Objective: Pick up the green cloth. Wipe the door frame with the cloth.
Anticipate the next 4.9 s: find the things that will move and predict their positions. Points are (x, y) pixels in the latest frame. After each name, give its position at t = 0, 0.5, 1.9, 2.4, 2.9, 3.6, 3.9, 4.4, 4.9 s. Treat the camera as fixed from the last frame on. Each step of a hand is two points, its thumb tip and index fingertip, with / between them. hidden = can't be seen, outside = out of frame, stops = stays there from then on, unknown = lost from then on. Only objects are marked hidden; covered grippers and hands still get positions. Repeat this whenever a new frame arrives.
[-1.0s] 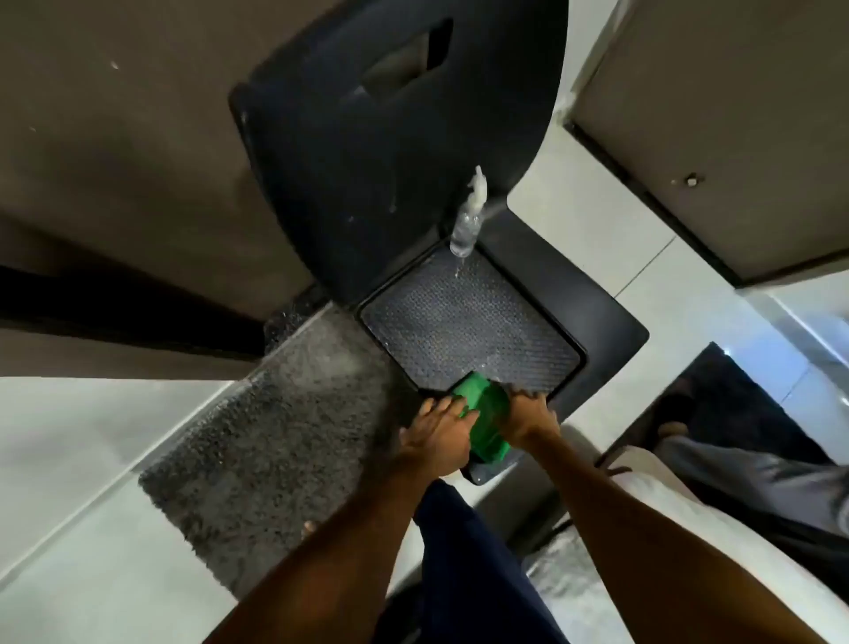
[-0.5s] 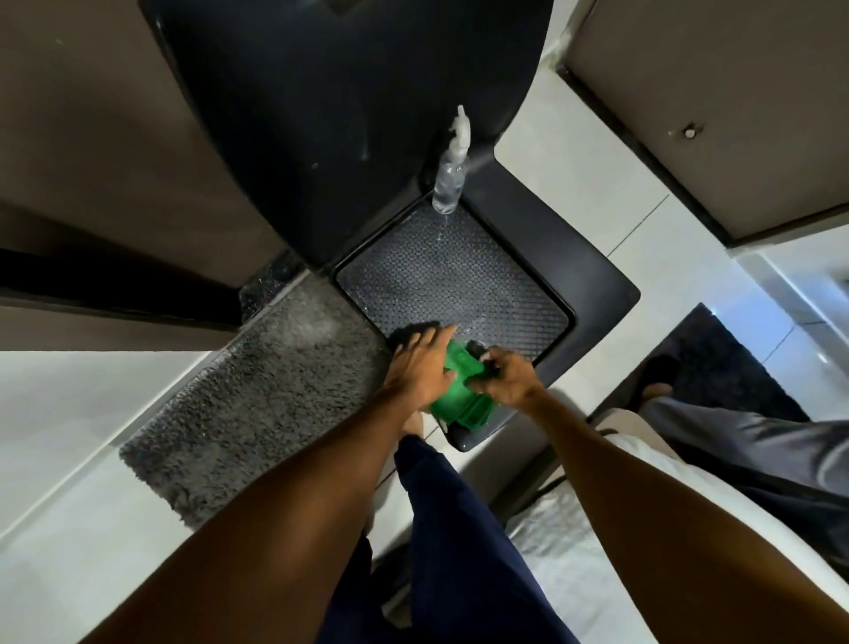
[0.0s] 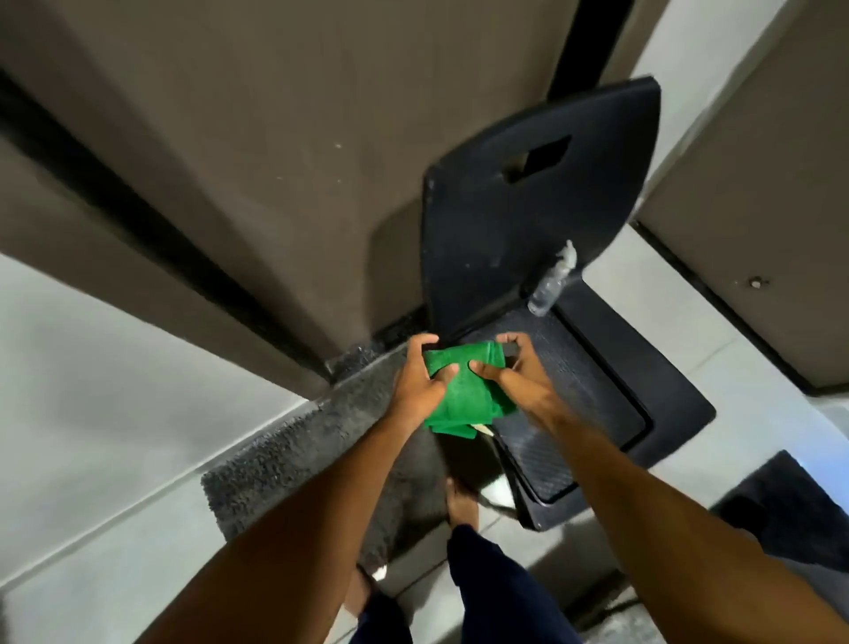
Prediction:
green cloth: (466, 386) (57, 133) hidden hidden hidden hidden hidden hidden hidden
left hand: (455, 372)/(439, 343) (23, 201)/outside unknown
right hand: (470, 365)/(493, 345) (71, 127)/(44, 45) unknown

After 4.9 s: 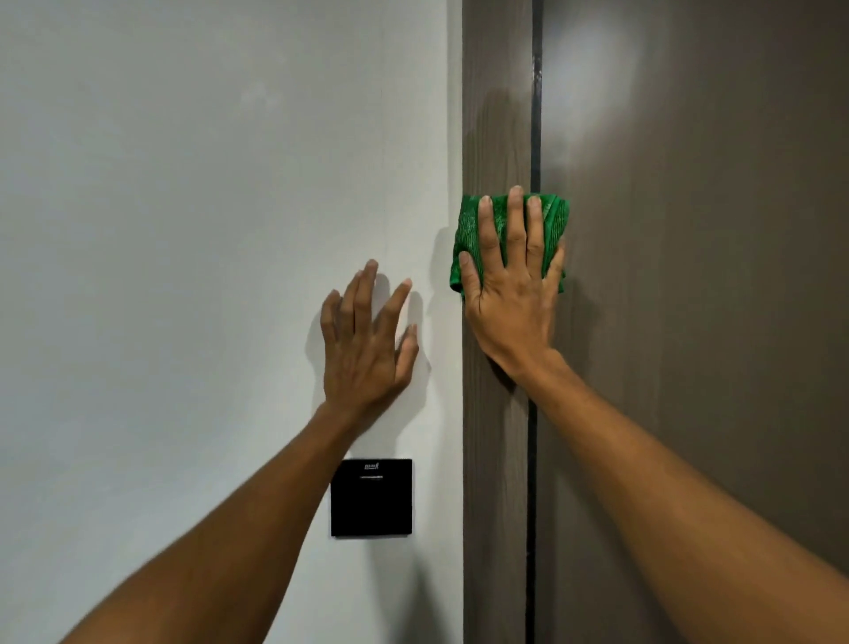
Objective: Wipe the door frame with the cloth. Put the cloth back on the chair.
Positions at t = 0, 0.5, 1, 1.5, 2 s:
green cloth: (511, 243) (507, 428) (543, 523) outside outside
left hand: (412, 329)/(398, 281) (424, 424)/(411, 380) (531, 529)/(517, 496) outside unknown
right hand: (468, 255)/(490, 206) (463, 450)/(489, 397) (542, 520)/(582, 480) outside unknown

